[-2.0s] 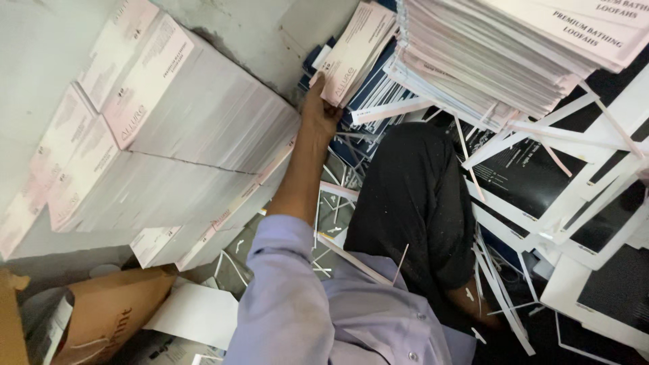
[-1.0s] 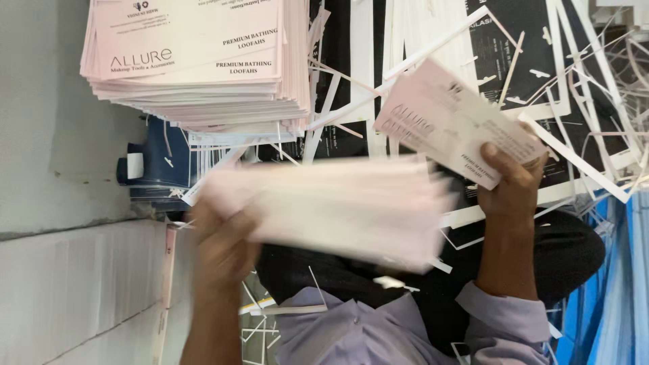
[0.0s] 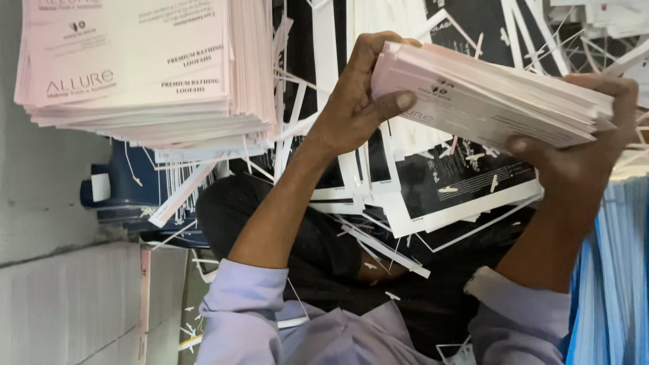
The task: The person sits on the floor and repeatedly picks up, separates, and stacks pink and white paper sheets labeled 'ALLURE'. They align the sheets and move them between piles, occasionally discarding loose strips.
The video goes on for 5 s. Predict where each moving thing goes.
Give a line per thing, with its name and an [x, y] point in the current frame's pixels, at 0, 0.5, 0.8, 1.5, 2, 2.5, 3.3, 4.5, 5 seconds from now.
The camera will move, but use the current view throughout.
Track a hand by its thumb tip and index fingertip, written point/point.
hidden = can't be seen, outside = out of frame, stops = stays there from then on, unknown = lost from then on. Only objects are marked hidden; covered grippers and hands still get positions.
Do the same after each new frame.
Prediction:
thick stack of pink ALLURE cards: [489, 97] [454, 99] [453, 109] [457, 107] [468, 108] [465, 106] [464, 109] [371, 176] [360, 156]
left hand: [410, 104]/[401, 55] [405, 119]/[404, 51] [410, 122]/[405, 68] [412, 121]/[406, 61] [423, 121]/[418, 68] [420, 122]/[422, 75] [424, 113]/[442, 79] [356, 201]/[375, 190] [343, 179]/[380, 177]
right hand: [499, 140]/[554, 85] [461, 132]/[518, 75] [464, 132]/[558, 77] [468, 135]/[504, 100] [477, 134]/[523, 93] [468, 130]/[511, 104] [461, 133]/[506, 106] [416, 166]/[412, 115] [374, 228]/[385, 152]

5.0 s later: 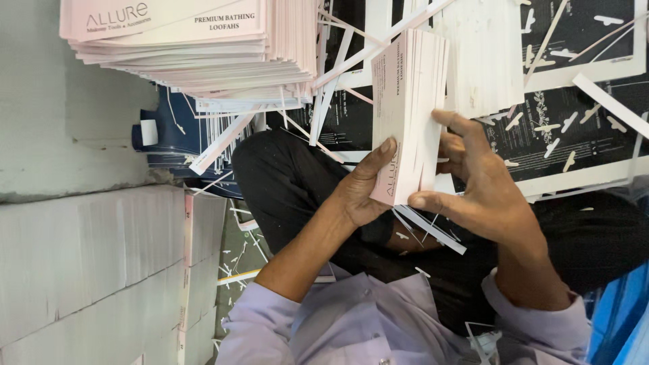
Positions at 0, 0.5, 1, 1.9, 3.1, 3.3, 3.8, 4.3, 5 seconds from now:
thick stack of pink ALLURE cards: [409, 117] [407, 126] [407, 125] [372, 117] [438, 95] [445, 97] [476, 95] [592, 60] [583, 52]
left hand: [387, 141]/[428, 143] [369, 149]/[431, 150] [366, 148]/[420, 151] [363, 137]/[389, 131] [399, 122]/[403, 113] [419, 126]/[409, 107] [474, 137]/[441, 82] [539, 58]/[590, 20] [503, 70]/outside
right hand: [415, 198]/[440, 113] [422, 207]/[432, 128] [429, 190]/[442, 148] [528, 156]/[581, 130] [489, 152]/[521, 90] [477, 154]/[503, 95] [515, 153]/[544, 84] [587, 90]/outside [570, 87]/outside

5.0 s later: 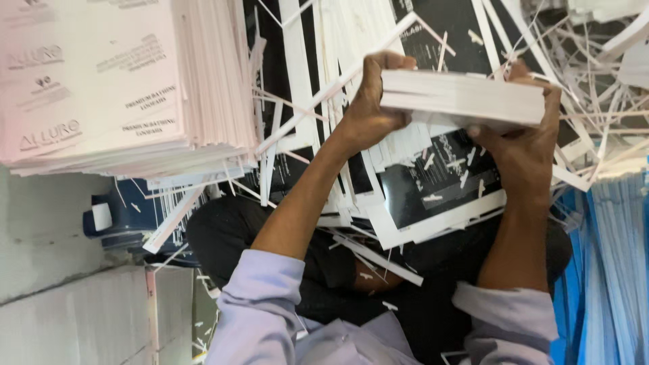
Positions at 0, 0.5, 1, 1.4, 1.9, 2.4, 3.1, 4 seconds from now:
thick stack of pink ALLURE cards: [462, 100] [471, 98] [286, 232] outside outside outside outside hidden
left hand: [411, 119]/[402, 62] [425, 115]/[410, 66] [237, 283]/[221, 245] outside outside outside outside [213, 356]/[216, 348]
right hand: [460, 128]/[512, 89] [483, 126]/[529, 102] [323, 215]/[349, 189] outside/[165, 356] outside/[187, 349] outside/[189, 348] [193, 349]/[185, 336] [229, 256]/[225, 247]

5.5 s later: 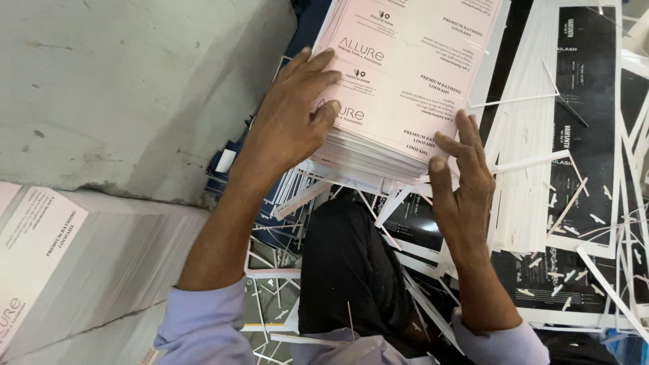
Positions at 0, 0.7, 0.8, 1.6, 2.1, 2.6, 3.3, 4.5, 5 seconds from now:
single pink ALLURE card: [380, 114] [383, 102] [388, 108] [246, 156] [266, 148] [267, 158] [268, 173] stops
batch of large pink ALLURE sheets: [411, 46] [411, 46] [411, 46] [411, 46] [411, 46] [400, 74] [404, 71] [426, 69] [431, 82]
left hand: [336, 107]/[336, 77] [346, 136]/[362, 51] [358, 123]/[372, 44] [220, 169]/[221, 149] [247, 154]/[240, 140] [346, 119]/[320, 54] [323, 64]/[312, 67] [359, 52]/[331, 39] [365, 93]/[335, 85]
right hand: [434, 157]/[435, 140] [418, 154]/[447, 127] [419, 151]/[467, 111] [432, 159]/[441, 139] [433, 162]/[461, 120] [428, 160]/[463, 117] [421, 154]/[453, 121] [458, 144]/[469, 112] [464, 146]/[463, 112]

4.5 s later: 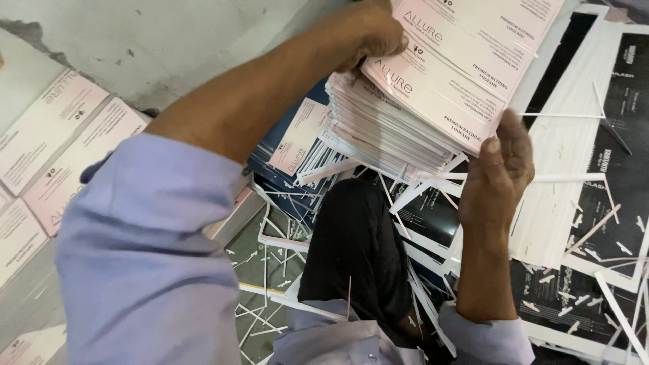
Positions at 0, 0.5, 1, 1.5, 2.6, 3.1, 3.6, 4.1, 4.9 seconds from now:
batch of large pink ALLURE sheets: [467, 56] [468, 69] [487, 76] [558, 165] [565, 230] [556, 227] [571, 236] [569, 239] [574, 235]
bundle of pink ALLURE cards: hidden hidden hidden hidden hidden hidden hidden [526, 332] outside
left hand: [407, 38]/[383, 25] [405, 77]/[379, 68] [411, 118]/[389, 103] [479, 228]/[469, 205] [534, 110]/[589, 82] unknown
right hand: [487, 136]/[505, 111] [492, 140]/[498, 110] [512, 143]/[503, 123] [570, 275]/[574, 242] [532, 359]/[586, 318] [539, 355]/[585, 319] outside/[571, 354] [533, 324]/[523, 313] outside

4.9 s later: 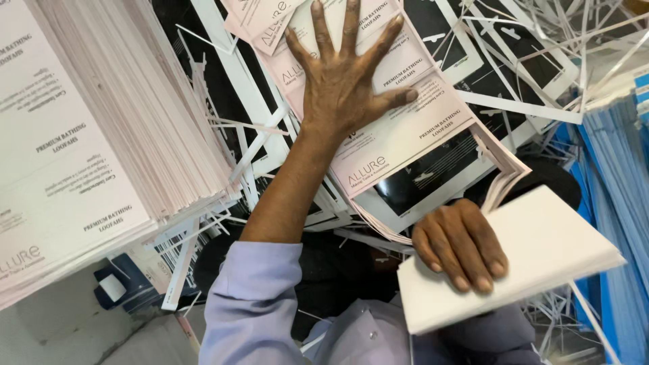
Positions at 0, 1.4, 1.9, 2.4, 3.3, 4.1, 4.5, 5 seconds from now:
batch of large pink ALLURE sheets: [365, 76] [375, 69] [351, 110] [374, 110] [369, 75] [355, 47] [339, 43] [331, 36]
bundle of pink ALLURE cards: [509, 262] [276, 249] [128, 268] [144, 259] [142, 276] stops
bundle of pink ALLURE cards: hidden hidden hidden hidden [412, 133] [404, 127] [467, 181] [441, 191]
left hand: [418, 104]/[397, 27] [238, 287]/[228, 267] [111, 292]/[89, 286] [129, 269]/[114, 260] [356, 151]/[350, 107] [385, 65]/[373, 10] stops
right hand: [495, 260]/[498, 264] [469, 149]/[445, 154] [438, 187]/[440, 182] [472, 214]/[475, 198] [415, 151]/[419, 139] [403, 119]/[399, 112] [463, 162]/[458, 170] [450, 180]/[429, 196]

